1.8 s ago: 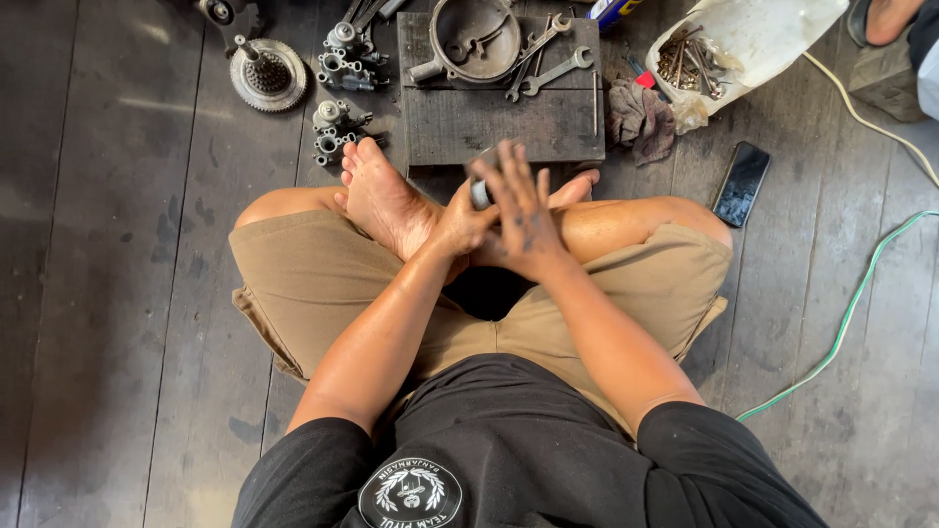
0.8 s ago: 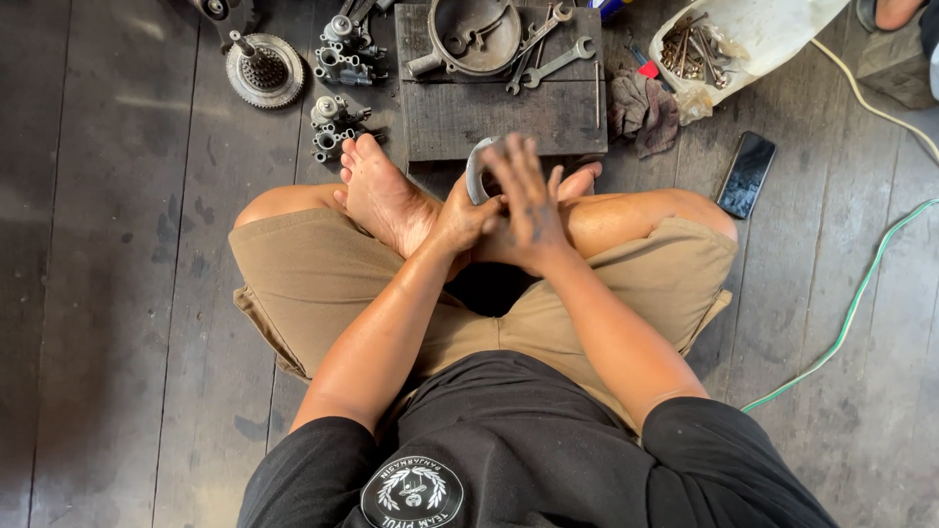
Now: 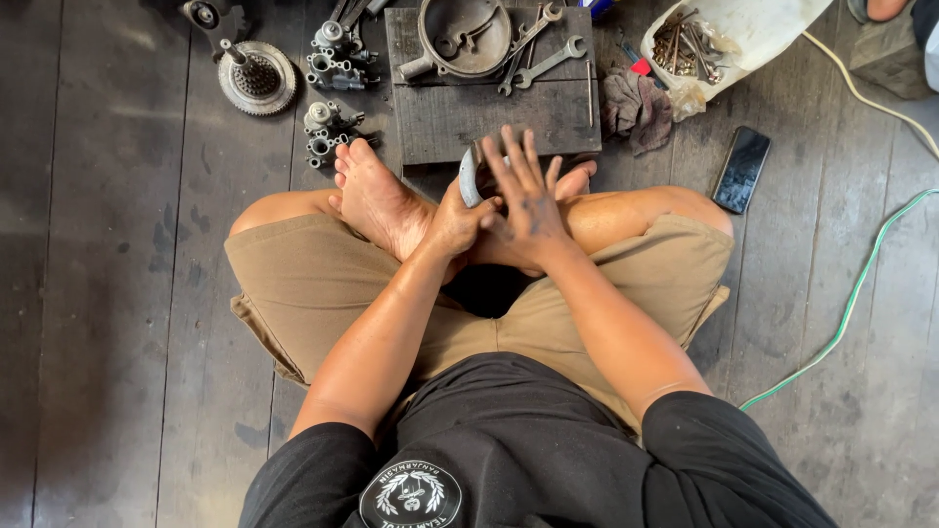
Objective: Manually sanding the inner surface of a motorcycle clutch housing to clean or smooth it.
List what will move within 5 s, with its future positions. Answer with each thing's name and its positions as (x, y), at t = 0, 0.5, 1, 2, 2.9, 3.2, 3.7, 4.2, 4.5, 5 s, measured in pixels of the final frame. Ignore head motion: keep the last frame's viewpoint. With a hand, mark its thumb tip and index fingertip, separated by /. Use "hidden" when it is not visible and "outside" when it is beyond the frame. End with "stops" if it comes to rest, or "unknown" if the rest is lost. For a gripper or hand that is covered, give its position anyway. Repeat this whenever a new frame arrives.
right hand: (467, 245)/(470, 149) (470, 248)/(463, 163) (466, 254)/(459, 166) (475, 241)/(474, 159) (473, 233)/(479, 158) (475, 221)/(482, 148) (470, 217)/(480, 144) (478, 208)/(489, 137) (475, 206)/(489, 135) (479, 202)/(491, 129)

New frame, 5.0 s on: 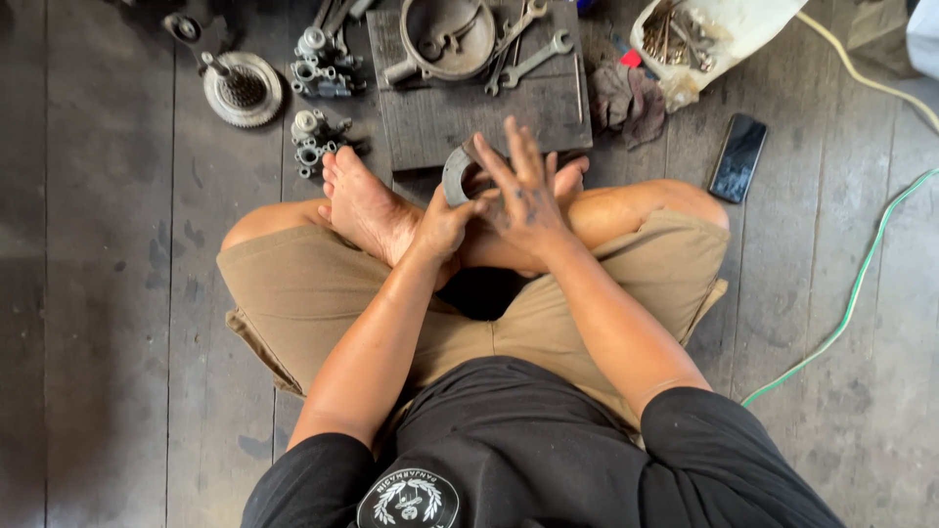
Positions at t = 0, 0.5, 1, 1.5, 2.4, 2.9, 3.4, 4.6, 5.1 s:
flat grey metal ring: (472, 176) (465, 184) (458, 186) (460, 188) (443, 175) stops
left hand: (484, 200)/(483, 183) (453, 189)/(461, 185) (443, 185)/(461, 167) (439, 180)/(462, 170) (391, 158)/(432, 128) (418, 171)/(432, 132) (406, 176)/(423, 126) (412, 173)/(429, 122) (406, 168)/(435, 142)
right hand: (467, 208)/(476, 134) (455, 229)/(473, 138) (453, 243)/(469, 150) (450, 226)/(475, 136) (444, 263)/(453, 174) (449, 289)/(443, 191) (446, 284)/(446, 189) (478, 217)/(454, 179) (482, 213)/(461, 169)

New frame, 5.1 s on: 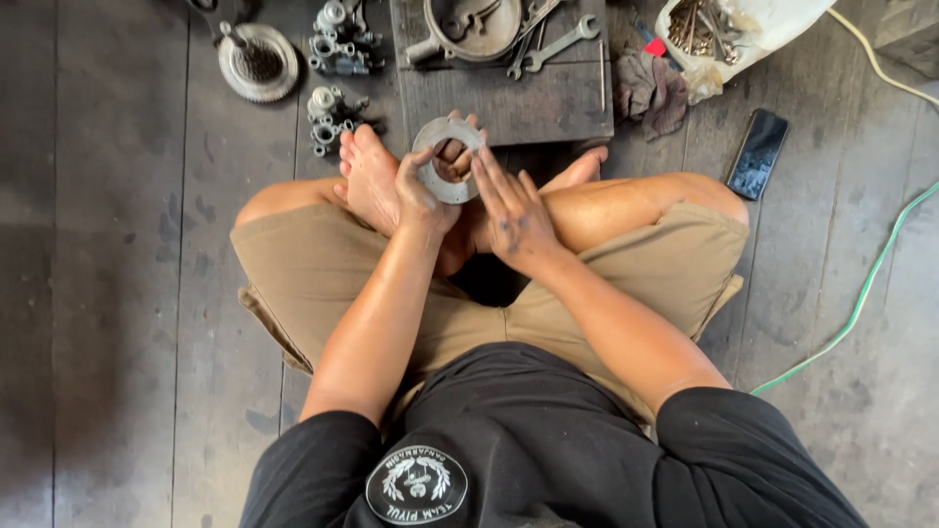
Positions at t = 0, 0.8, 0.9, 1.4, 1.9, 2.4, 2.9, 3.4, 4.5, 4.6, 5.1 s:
flat grey metal ring: (450, 158) (458, 151) (459, 144) (465, 142) (465, 127) (459, 126) (459, 117) (461, 124) (459, 129) stops
left hand: (419, 150)/(449, 124) (430, 142)/(451, 131) (451, 153)/(466, 130) (462, 151)/(477, 134) (460, 136)/(479, 130) (453, 135)/(472, 130) (446, 128)/(471, 122) (450, 133)/(472, 125) (444, 139)/(464, 127) (443, 141)/(462, 128) (444, 137)/(456, 122)
right hand: (494, 199)/(474, 152) (507, 200)/(485, 148) (508, 192)/(490, 139) (517, 201)/(489, 153) (512, 197)/(488, 152) (492, 185)/(470, 144) (490, 192)/(467, 150) (486, 198)/(462, 154) (499, 200)/(470, 153) (503, 193)/(479, 142) (488, 189)/(471, 142)

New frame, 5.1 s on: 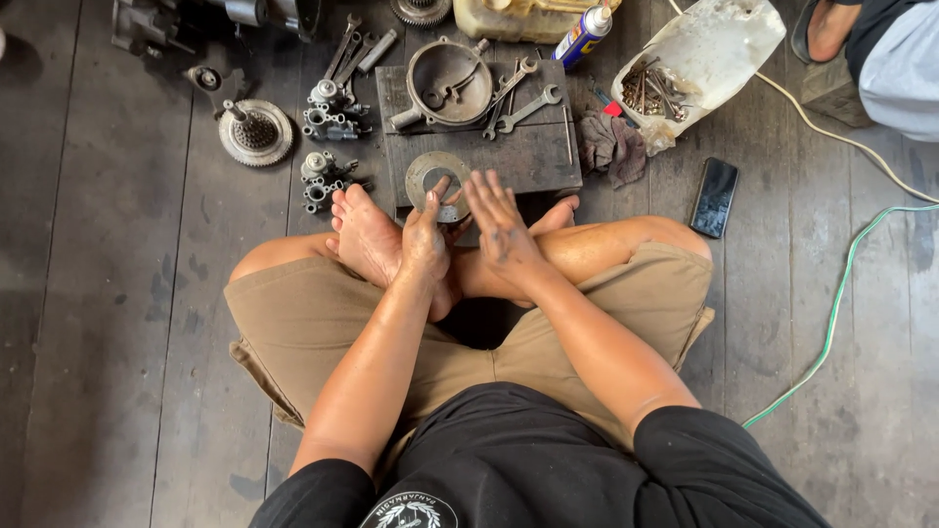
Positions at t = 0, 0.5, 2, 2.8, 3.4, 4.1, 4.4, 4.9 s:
right hand: (471, 233)/(453, 192) (477, 240)/(451, 201) (482, 232)/(464, 188) (490, 242)/(460, 195) (480, 239)/(459, 192) stops

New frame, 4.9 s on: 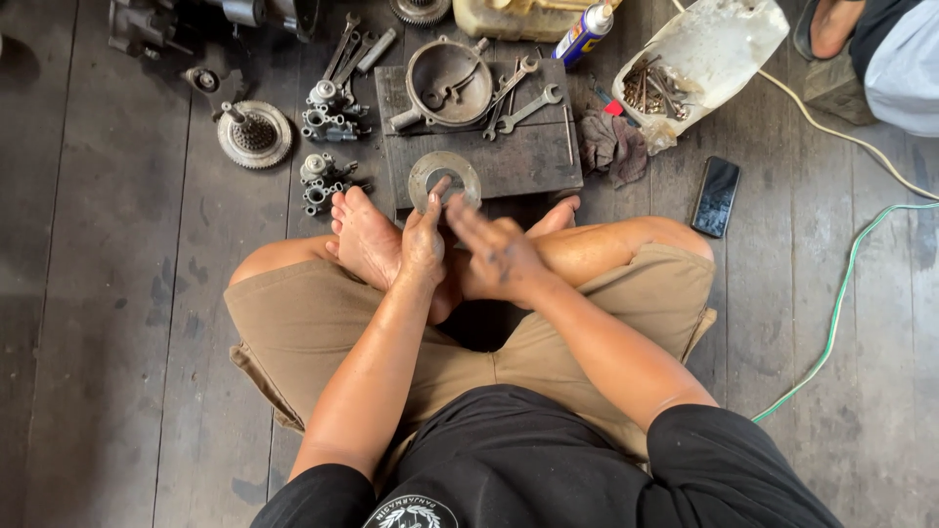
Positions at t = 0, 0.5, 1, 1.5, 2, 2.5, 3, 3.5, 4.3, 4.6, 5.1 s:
left hand: (430, 194)/(440, 180) (425, 193)/(430, 174) (426, 196)/(426, 174) (428, 192)/(430, 168) (427, 200)/(431, 186) (421, 203)/(421, 188) (419, 202)/(428, 188) (404, 204)/(424, 188) (391, 199)/(428, 187) stops
right hand: (475, 244)/(457, 198) (471, 248)/(444, 206) (485, 235)/(462, 188) (487, 234)/(464, 189) (480, 246)/(452, 201) (487, 235)/(466, 192) (474, 265)/(445, 222) (476, 254)/(450, 208) (475, 261)/(447, 210) (478, 257)/(449, 207) (470, 256)/(441, 215)

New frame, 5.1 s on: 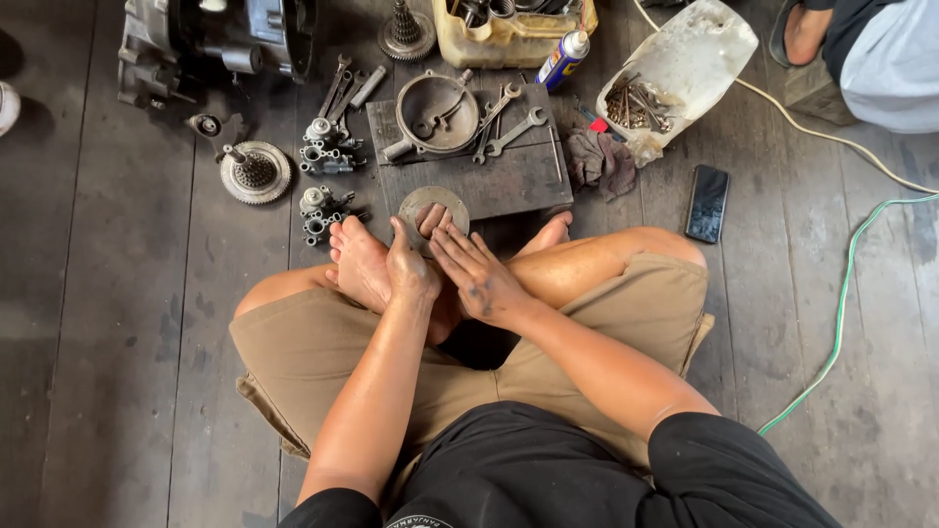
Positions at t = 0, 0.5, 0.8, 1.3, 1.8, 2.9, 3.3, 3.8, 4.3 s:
right hand: (465, 274)/(434, 235) (474, 269)/(451, 217) (471, 266)/(453, 218) (458, 285)/(429, 245) (477, 254)/(452, 211) (459, 281)/(439, 233) (458, 276)/(444, 229) (477, 248)/(483, 192) (478, 249)/(481, 204)

